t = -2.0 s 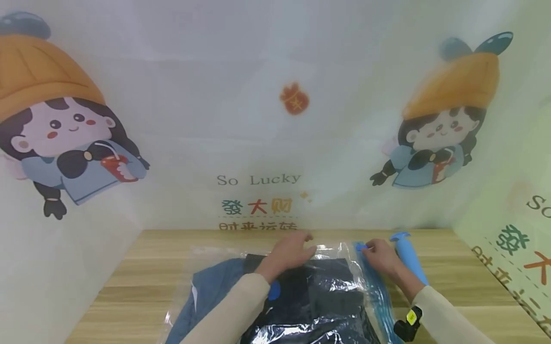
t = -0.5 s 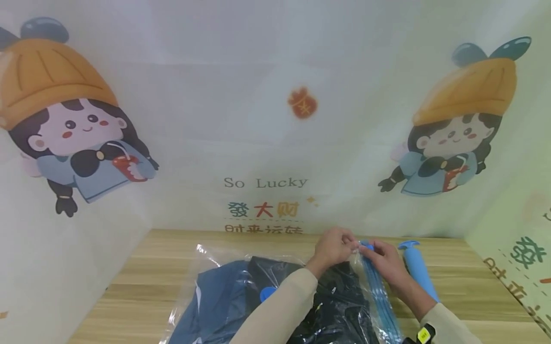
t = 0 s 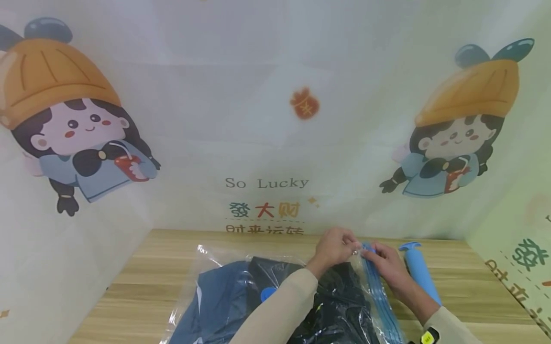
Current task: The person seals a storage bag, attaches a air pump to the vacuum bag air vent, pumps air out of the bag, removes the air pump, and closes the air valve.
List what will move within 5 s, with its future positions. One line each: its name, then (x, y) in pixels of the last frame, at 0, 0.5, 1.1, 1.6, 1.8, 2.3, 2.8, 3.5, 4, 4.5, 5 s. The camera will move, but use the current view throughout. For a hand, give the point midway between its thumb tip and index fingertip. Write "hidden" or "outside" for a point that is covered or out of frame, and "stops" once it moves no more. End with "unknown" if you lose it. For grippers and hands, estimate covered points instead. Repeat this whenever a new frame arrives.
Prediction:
small blue sealing clip: (368, 249) (368, 250) (368, 252) (370, 253) (369, 255) (373, 263) (374, 264) (376, 273) (377, 276) (377, 278) (375, 287)
right hand: (353, 248) (354, 250) (350, 252) (352, 252) (351, 254) (353, 259) (355, 261) (357, 269) (357, 273) (357, 275) (355, 281)

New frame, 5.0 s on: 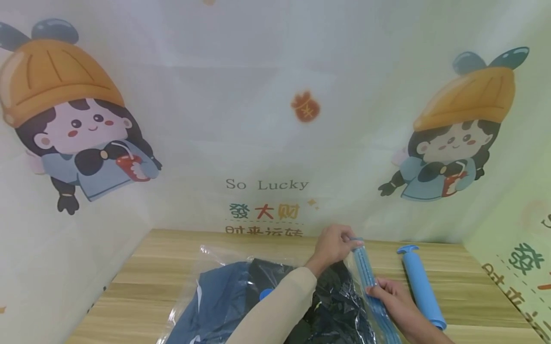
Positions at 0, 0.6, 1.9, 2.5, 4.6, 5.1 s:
clear vacuum storage bag with dark clothes: (282, 303) (280, 303) (275, 301) (272, 301) (261, 298) (258, 297)
small blue sealing clip: (373, 289) (373, 292) (376, 308) (378, 314) hidden hidden
left hand: (346, 239) (344, 237) (338, 234) (332, 229) (322, 223) (317, 220)
right hand: (354, 282) (354, 286) (357, 301) (360, 307) unknown

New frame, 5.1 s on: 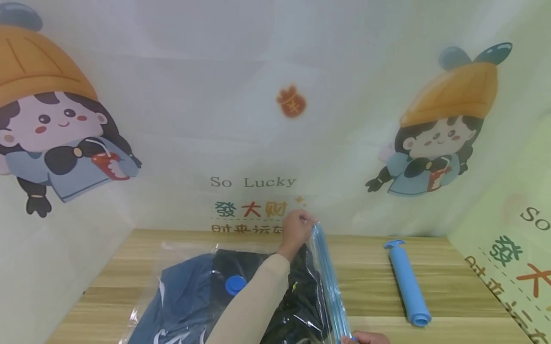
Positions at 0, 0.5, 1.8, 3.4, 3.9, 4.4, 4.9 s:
clear vacuum storage bag with dark clothes: (245, 297) (243, 297) (251, 299) hidden (271, 295) stops
left hand: (305, 218) (307, 221) (231, 287) unknown

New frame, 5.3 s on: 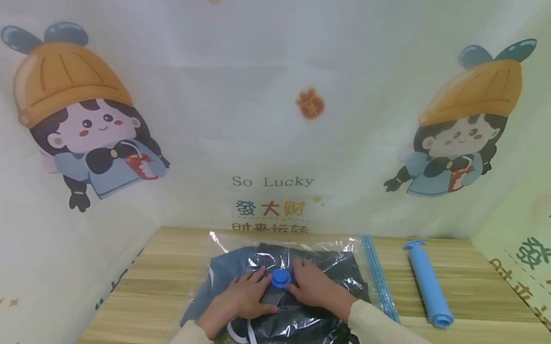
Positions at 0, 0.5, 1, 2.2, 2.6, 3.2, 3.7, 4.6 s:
round blue valve cap: (281, 277) (279, 273) (279, 275) (272, 274) stops
right hand: (282, 270) (271, 267) (270, 267) (270, 268) (270, 269) (270, 271) (272, 272) (267, 270)

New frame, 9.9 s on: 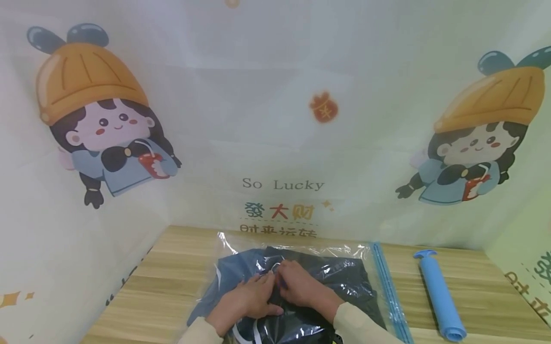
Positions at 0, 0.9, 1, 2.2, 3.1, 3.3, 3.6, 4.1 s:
round blue valve cap: hidden (284, 280) (285, 279) (296, 275) hidden hidden hidden (398, 274)
right hand: (273, 277) (278, 270) (278, 271) (285, 267) unknown

